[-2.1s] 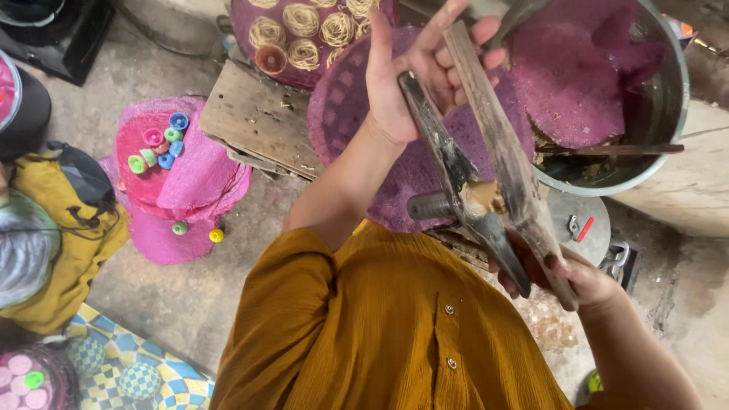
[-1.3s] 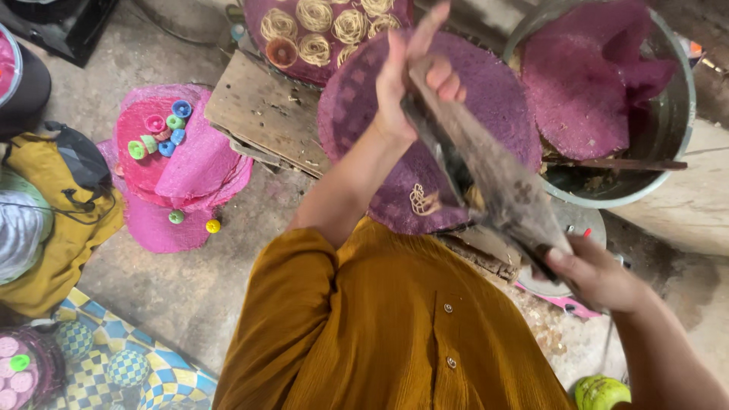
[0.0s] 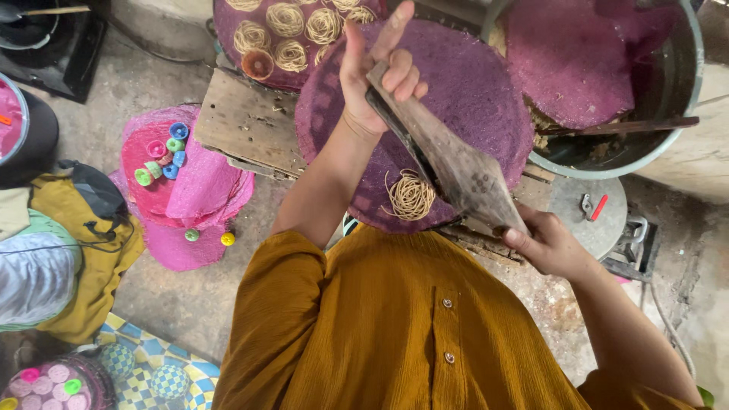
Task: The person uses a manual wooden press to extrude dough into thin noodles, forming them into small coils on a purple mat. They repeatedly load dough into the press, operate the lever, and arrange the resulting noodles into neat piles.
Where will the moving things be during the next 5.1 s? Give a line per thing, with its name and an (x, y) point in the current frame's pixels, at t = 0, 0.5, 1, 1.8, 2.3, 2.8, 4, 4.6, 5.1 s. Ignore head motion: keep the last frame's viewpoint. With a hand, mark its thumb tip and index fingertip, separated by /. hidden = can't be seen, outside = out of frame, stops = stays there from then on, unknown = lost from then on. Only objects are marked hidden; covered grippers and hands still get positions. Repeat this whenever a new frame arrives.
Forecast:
dark wooden press handle with metal barrel: (439, 180) (403, 154) (372, 152) (387, 178) (402, 139) (416, 99) (481, 107) (222, 58) (223, 98)
wooden press handle with white plunger: (465, 173) (428, 138) (405, 136) (415, 166) (418, 148) (433, 70) (693, 144) (429, 68) (435, 78)
left hand: (344, 25)/(410, 4) outside outside (244, 50)/(298, 27) (247, 3)/outside (405, 107)/(389, 89) (479, 138)/(503, 97) (277, 62)/(268, 30) (284, 90)/(261, 63)
right hand: (506, 235)/(500, 214) (479, 178)/(470, 200) (471, 179)/(476, 195) (469, 206)/(470, 188) (469, 196)/(468, 179) (484, 130)/(454, 162) unknown

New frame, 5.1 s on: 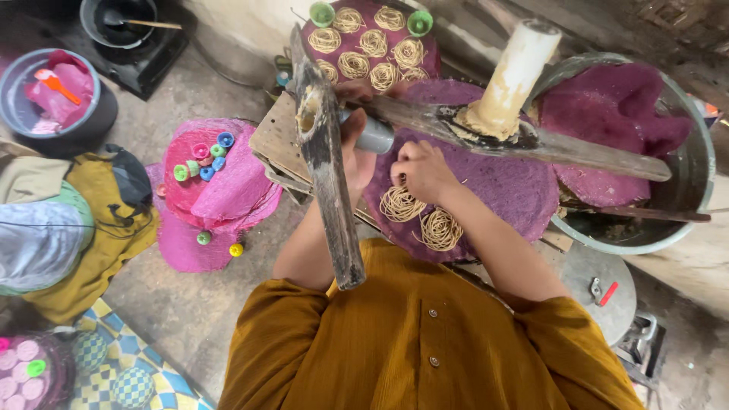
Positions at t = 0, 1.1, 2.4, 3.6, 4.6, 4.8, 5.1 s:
dark wooden press handle with metal barrel: (313, 113) (380, 120) (522, 212) (522, 201) (550, 201) (552, 197) (535, 190)
wooden press handle with white plunger: (490, 130) (550, 155) (566, 237) (563, 231) (589, 230) (589, 227) (573, 231)
long wooden spatula: (640, 212) (664, 215) (636, 226) (625, 230) (616, 235) (623, 235) (691, 227)
lump of beige dough: hidden (561, 205) (561, 205) (562, 221) (555, 222) (562, 222) (592, 206)
left hand: (363, 116)/(350, 92) (444, 126)/(434, 96) (540, 241)/(538, 204) (539, 229)/(538, 197) (568, 231)/(568, 198) (567, 228)/(571, 193) (553, 214)/(556, 190)
right hand: (405, 173)/(392, 178) (579, 191)/(596, 173) (603, 227)/(604, 232) (597, 239)/(596, 243) (593, 245)/(578, 241) (588, 243)/(580, 238) (649, 235)/(637, 221)

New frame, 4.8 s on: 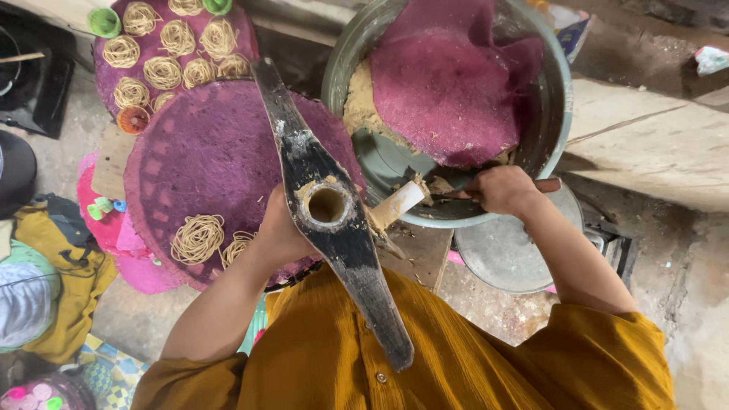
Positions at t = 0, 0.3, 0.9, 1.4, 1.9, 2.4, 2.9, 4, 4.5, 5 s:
dark wooden press handle with metal barrel: (327, 204) (310, 199) (402, 159) (405, 139) (411, 148) (411, 138) (408, 140) (389, 134) (411, 152) (403, 137)
wooden press handle with white plunger: (376, 228) (366, 233) (377, 216) (392, 198) (394, 206) (401, 200) (389, 200) (389, 202) (393, 209) (387, 200)
long wooden spatula: (490, 190) (526, 177) (601, 130) (579, 120) (564, 137) (636, 113) (551, 154) (633, 150) (513, 145) (619, 161)
lump of beige dough: (433, 187) (430, 175) (387, 198) (375, 152) (391, 158) (394, 146) (390, 147) (358, 130) (392, 149) (384, 146)
left hand: (354, 234)/(347, 194) (340, 220)/(334, 192) (409, 173)/(416, 138) (407, 145)/(404, 109) (424, 156)/(416, 130) (417, 143)/(416, 115) (410, 146)/(409, 119) (397, 133)/(395, 88) (417, 150)/(416, 116) (410, 148)/(412, 123)
right hand: (474, 197)/(470, 192) (513, 186)/(502, 172) (563, 173)/(574, 131) (484, 146)/(483, 138) (491, 154)/(499, 148) (567, 114)/(588, 100) (477, 160)/(475, 151) (547, 148)/(562, 128) (458, 154)/(461, 151) (515, 151)/(544, 141)

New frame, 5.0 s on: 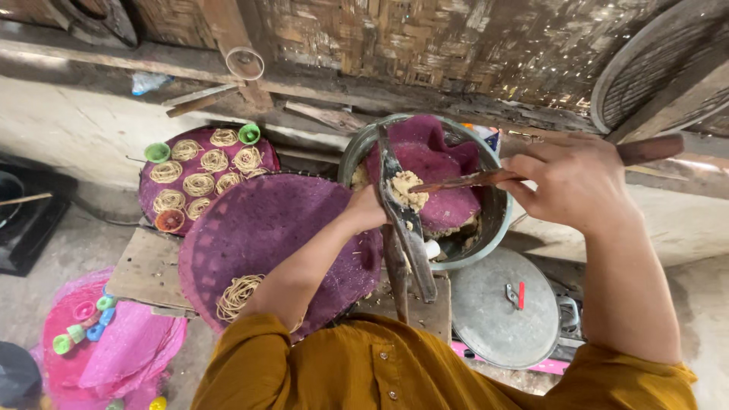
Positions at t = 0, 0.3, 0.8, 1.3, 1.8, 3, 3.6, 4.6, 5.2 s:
dark wooden press handle with metal barrel: (402, 208) (416, 218) (407, 206) (403, 203) (408, 209) (396, 202) (282, 162) (264, 246) (228, 245)
wooden press handle with white plunger: (396, 260) (404, 268) (404, 256) (398, 251) (409, 268) (398, 250) (397, 227) (250, 208) (291, 197)
long wooden spatula: (541, 169) (485, 184) (532, 172) (523, 179) (443, 219) (465, 224) hidden (458, 247) (458, 247)
lump of beige dough: (407, 190) (419, 199) (408, 182) (403, 179) (408, 189) (404, 195) (282, 152) hidden hidden
left hand: (410, 214)/(406, 200) (420, 220)/(413, 206) (409, 213)/(405, 203) (408, 204)/(403, 197) (412, 213)/(412, 194) (402, 197)/(402, 179) (327, 181)/(328, 151) (277, 261)/(265, 236) (176, 230)/(189, 135)
right hand: (487, 177)/(501, 168) (452, 197)/(456, 198) (493, 182)/(504, 175) (484, 192)/(493, 184) (444, 223)/(448, 225) (458, 230)/(462, 223) (450, 226)/(388, 240) (293, 281)/(265, 219) (331, 259)/(280, 249)

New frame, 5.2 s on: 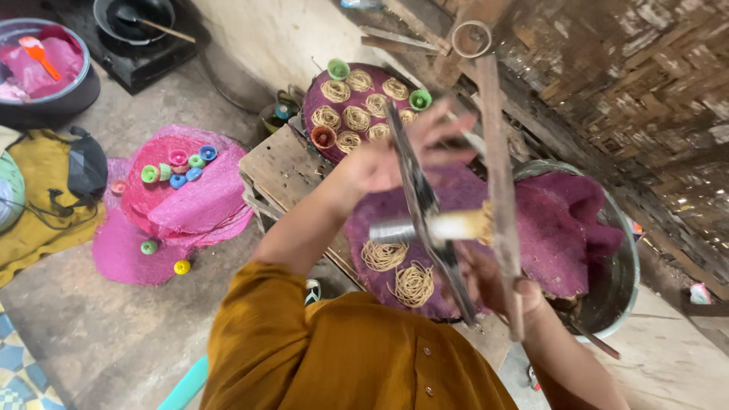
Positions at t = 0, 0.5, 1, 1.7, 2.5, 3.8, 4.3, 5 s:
dark wooden press handle with metal barrel: (425, 219) (441, 226) (424, 213) (398, 195) (401, 186) (336, 174) (361, 190) (403, 207)
wooden press handle with white plunger: (501, 211) (509, 209) (469, 199) (438, 193) (438, 190) (305, 138) (334, 145) (426, 185)
loose coil of thin noodles: hidden hidden (374, 205) (374, 205) (374, 205) (403, 184) (462, 203) hidden
left hand: (410, 185)/(459, 106) (439, 145)/(475, 72) (378, 89)/(412, 89) (335, 74)/(370, 77) (343, 78)/(397, 90) (322, 171)/(356, 161) (367, 160)/(389, 159) (410, 216)/(414, 195)
right hand: (521, 293)/(445, 242) (551, 282)/(468, 254) (499, 267)/(474, 235) (480, 284)/(458, 260) (459, 265)/(440, 235) (388, 170)/(386, 160) (460, 207)/(463, 188) (492, 246)/(499, 227)

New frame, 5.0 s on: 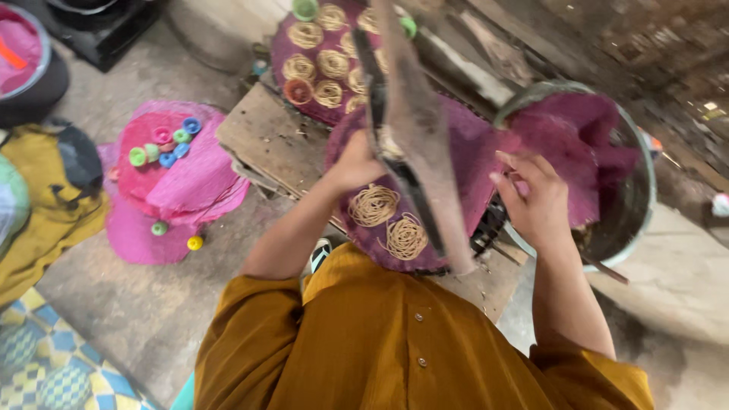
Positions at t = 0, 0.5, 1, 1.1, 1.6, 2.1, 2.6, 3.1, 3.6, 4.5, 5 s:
dark wooden press handle with metal barrel: (393, 154) (370, 175) (340, 137) (347, 135) (418, 136) (416, 149) (397, 151) (384, 134) (376, 149) (356, 105) (348, 122)
wooden press handle with white plunger: (416, 125) (336, 115) (316, 93) (325, 92) (452, 112) (457, 123) (428, 134) (422, 128) (414, 153) (392, 104) (313, 83)
left hand: (402, 162)/(404, 139) (362, 152)/(371, 113) (337, 121)/(379, 110) (360, 120)/(389, 111) (416, 147)/(415, 115) outside outside/(335, 6) outside/(317, 9) (283, 14)/(325, 42) (392, 140)/(389, 99) (320, 35)/outside
right hand: (492, 183)/(498, 161) (394, 168)/(385, 150) (454, 159)/(449, 153) (521, 172)/(523, 166) (484, 199)/(444, 179) (500, 181)/(446, 189) (465, 178)/(447, 185) (463, 188)/(457, 187) (451, 211)/(450, 208) (437, 171)/(410, 163) (357, 177)/(356, 149)

